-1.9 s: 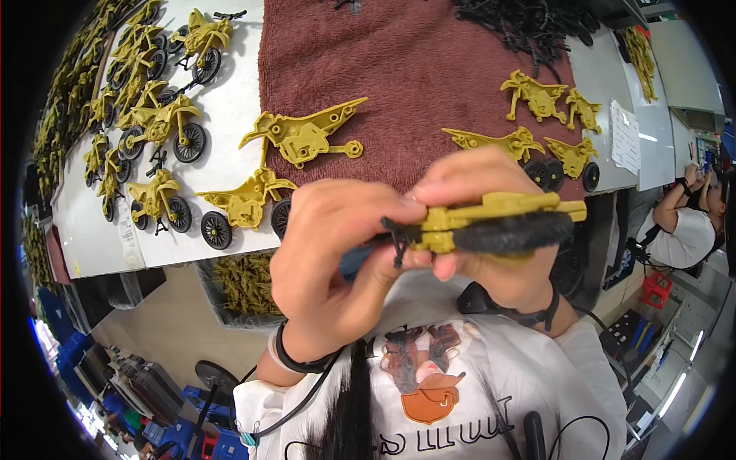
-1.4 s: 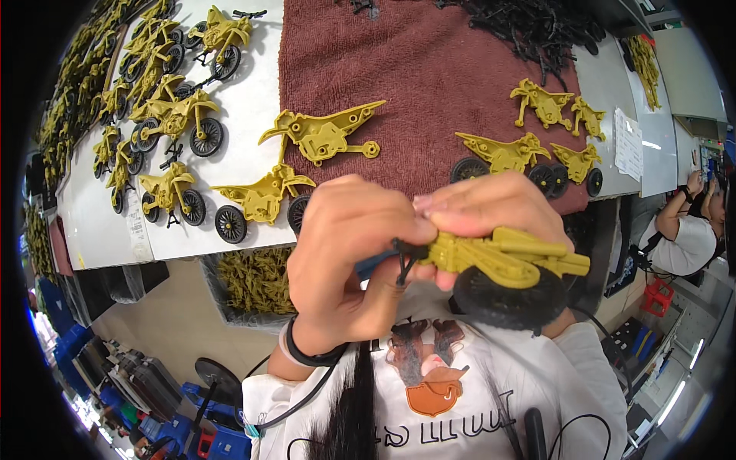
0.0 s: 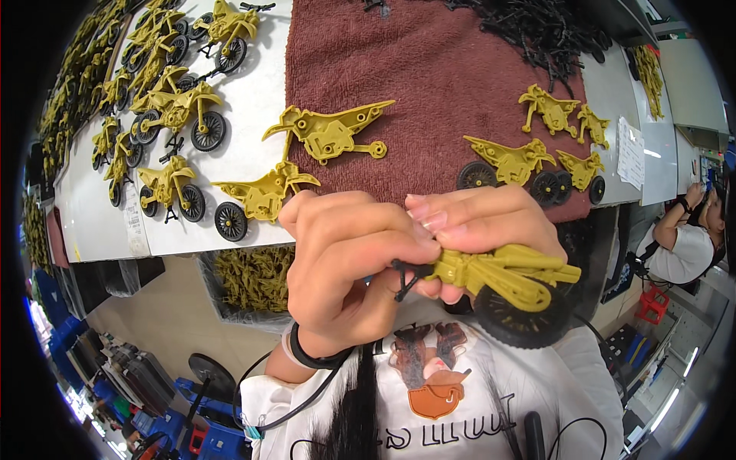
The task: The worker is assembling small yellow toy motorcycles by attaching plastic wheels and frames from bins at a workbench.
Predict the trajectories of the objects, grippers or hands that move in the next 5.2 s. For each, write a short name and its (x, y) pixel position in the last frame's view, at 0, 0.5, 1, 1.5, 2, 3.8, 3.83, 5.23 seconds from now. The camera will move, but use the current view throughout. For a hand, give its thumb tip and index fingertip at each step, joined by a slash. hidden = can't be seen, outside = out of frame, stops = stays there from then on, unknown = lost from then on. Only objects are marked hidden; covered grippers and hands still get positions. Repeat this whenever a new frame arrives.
yellow toy motorcycle: (489, 274) (420, 209) (105, 139) hidden hidden (120, 122) stops
yellow motorcycle frame with wheels: (262, 193) (262, 193) (262, 193) (262, 193) (296, 208) (354, 181) (354, 181) (359, 190)
black toy handlebar: hidden hidden hidden hidden hidden (478, 106) (454, 122) (385, 144)
left hand: (404, 261)/(426, 242) (418, 268)/(404, 195) (103, 138)/(85, 130) (144, 112)/(137, 80) (157, 122)/(153, 85) (316, 252)/(303, 241) (329, 262)/(316, 249) (366, 229)/(351, 251)
right hand: (413, 286)/(442, 233) (416, 291)/(437, 138) (479, 249)/(452, 147) (322, 242)/(290, 190) (336, 222)/(314, 195) (496, 101)/(484, 81) (472, 135)/(460, 119) (394, 162)/(399, 144)

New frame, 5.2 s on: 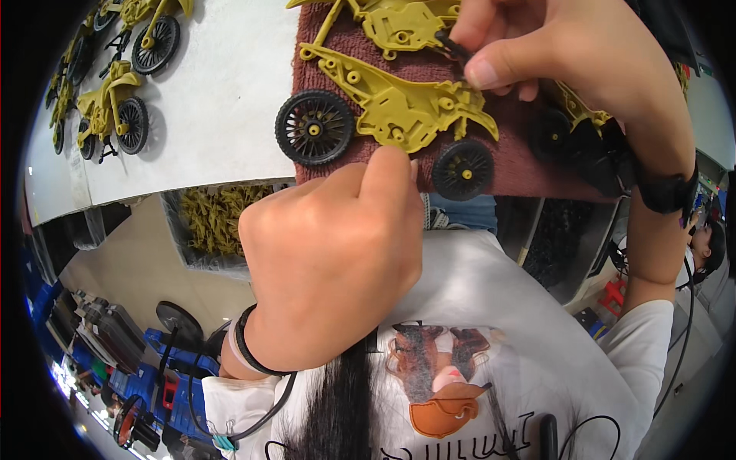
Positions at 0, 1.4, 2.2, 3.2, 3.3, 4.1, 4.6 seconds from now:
yellow motorcycle frame with wheels: (400, 109) (420, 77) (395, 107) (419, 94) (420, 94) (447, 134) (523, 98)
yellow motorcycle half shell: (400, 21) outside (449, 98) (422, 89) (423, 88) (414, 163) (447, 128)
black toy handlebar: (457, 51) (490, 29) (490, 29) (460, 28) (462, 26) (562, 152) (598, 96)
left hand: (394, 170)/(373, 201) (435, 152)/(399, 171) (365, 154)/(407, 32) (364, 122)/(403, 49) (364, 122)/(403, 49) (419, 205)/(370, 79) (424, 149)/(369, 17)
right hand: (465, 80)/(472, 57) outside (615, 253)/(535, 84) (466, 104)/(463, 57) (467, 100)/(465, 57) (479, 245)/(513, 103) (538, 168)/(547, 70)

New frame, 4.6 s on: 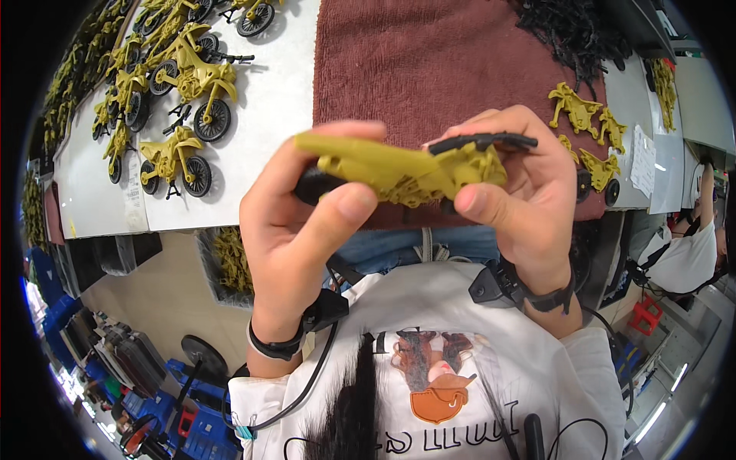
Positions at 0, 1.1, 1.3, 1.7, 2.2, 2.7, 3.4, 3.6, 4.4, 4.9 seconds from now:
yellow motorcycle frame with wheels: (403, 167) (158, 107) hidden hidden hidden hidden (139, 98) stops
yellow motorcycle half shell: (405, 181) (157, 107) hidden hidden hidden hidden hidden hidden hidden hidden
yellow motorcycle frame with wheels: (567, 149) (567, 149) (535, 155) (508, 155) (479, 143) (479, 143) (490, 140) (461, 164) (442, 150) (442, 150)
black toy handlebar: hidden hidden hidden hidden hidden (543, 47) (526, 126) (502, 138) (513, 147) (524, 115)
small black kickstand: hidden hidden hidden hidden hidden hidden (408, 205) (429, 208) (434, 186) (433, 182)
left hand: (375, 196)/(349, 120) (139, 114)/(114, 104) (207, 150)/(186, 87) (174, 108)/(167, 67) outside outside (407, 198)/(394, 195) (428, 205)/(422, 196) (431, 198)/(418, 203) (427, 194)/(416, 201)
right hand: (452, 197)/(463, 129) (467, 198)/(472, 161) (540, 186)/(545, 153) (508, 179)/(510, 154) (606, 159)/(616, 134) (560, 51)/(552, 43) (538, 136)/(534, 119) (514, 153)/(513, 134) (513, 159)/(516, 140) (530, 135)/(528, 105)

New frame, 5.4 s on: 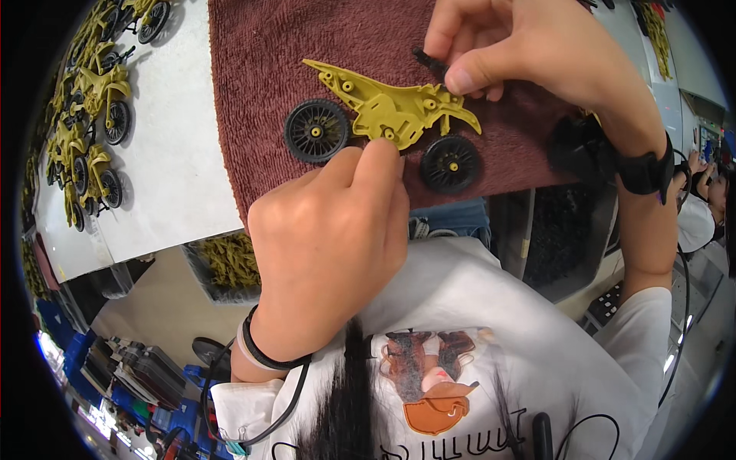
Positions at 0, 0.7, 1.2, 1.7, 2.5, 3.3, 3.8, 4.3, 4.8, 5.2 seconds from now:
yellow motorcycle frame with wheels: (391, 113) (395, 94) (398, 99) (398, 114) (389, 108) (424, 134) (486, 140) (516, 220) (119, 146) (115, 140)
yellow motorcycle half shell: hidden (569, 54) (481, 73) (403, 102) (396, 119) (428, 152) (491, 156) (514, 205) (117, 147) (114, 141)
black toy handlebar: (434, 64) (426, 43) (426, 43) (404, 46) (433, 55) (509, 90) (403, 67) (236, 75) (114, 121) (105, 131)
small black kickstand: hidden hidden hidden hidden hidden hidden (365, 183) (380, 253) hidden hidden
left hand: (377, 182)/(372, 184) (420, 164)/(388, 177) (354, 134)/(351, 20) (340, 134)/(366, 66) (338, 158)/(328, 85) (420, 180)/(349, 82) (419, 197)/(371, 126) (376, 224)/(389, 196) (146, 153)/(109, 133) (128, 152)/(74, 151)
right hand: (444, 81)/(438, 61) (517, 49)/(529, 8) (545, 179)/(515, 88) (451, 101)/(433, 55) (431, 117)/(460, 45) (492, 158)/(491, 81) (463, 201)/(458, 94) (420, 233)/(429, 167) (539, 395)/(509, 363) (572, 419)/(541, 423)

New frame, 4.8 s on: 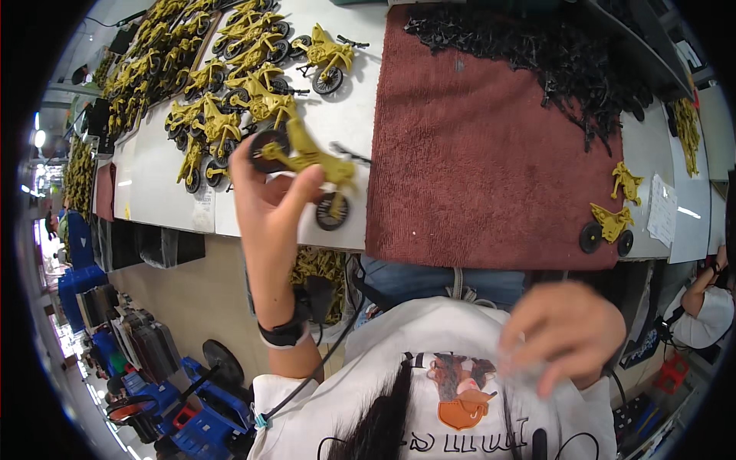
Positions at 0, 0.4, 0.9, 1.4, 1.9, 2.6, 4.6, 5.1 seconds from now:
yellow motorcycle frame with wheels: (308, 159) (291, 151) (283, 155) stops
yellow motorcycle half shell: (308, 159) (291, 151) (283, 155) stops
black toy handlebar: (351, 154) (323, 152) (314, 149) stops
yellow motorcycle frame with wheels: (612, 223) (612, 223) (612, 223) (612, 223) (612, 223) (612, 223) (599, 224) (544, 196)
left hand: (322, 173)/(284, 142) (288, 161)/(240, 133) (326, 178)/(303, 136) unknown
right hand: (531, 391)/(513, 356) (557, 445)/(530, 444) (567, 442)/(551, 448) (594, 449)/(576, 459) (592, 444)/(578, 450) (579, 438)/(568, 439) (604, 247)/(610, 213) (558, 228)/(565, 183)

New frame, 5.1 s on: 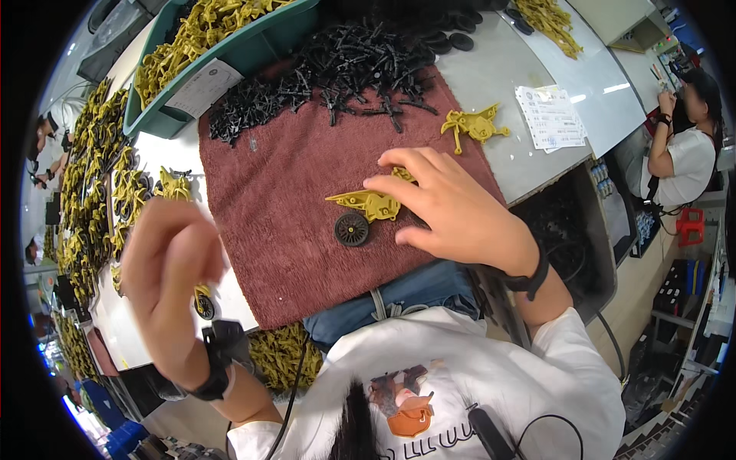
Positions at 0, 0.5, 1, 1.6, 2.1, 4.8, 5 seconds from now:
left hand: (195, 227)/(205, 229) (306, 195)/(301, 188) (300, 169)/(295, 163) unknown
right hand: (414, 221)/(389, 181) (467, 74)/(443, 54) (473, 63)/(454, 47) (464, 84)/(450, 67) (482, 93)/(472, 81) unknown

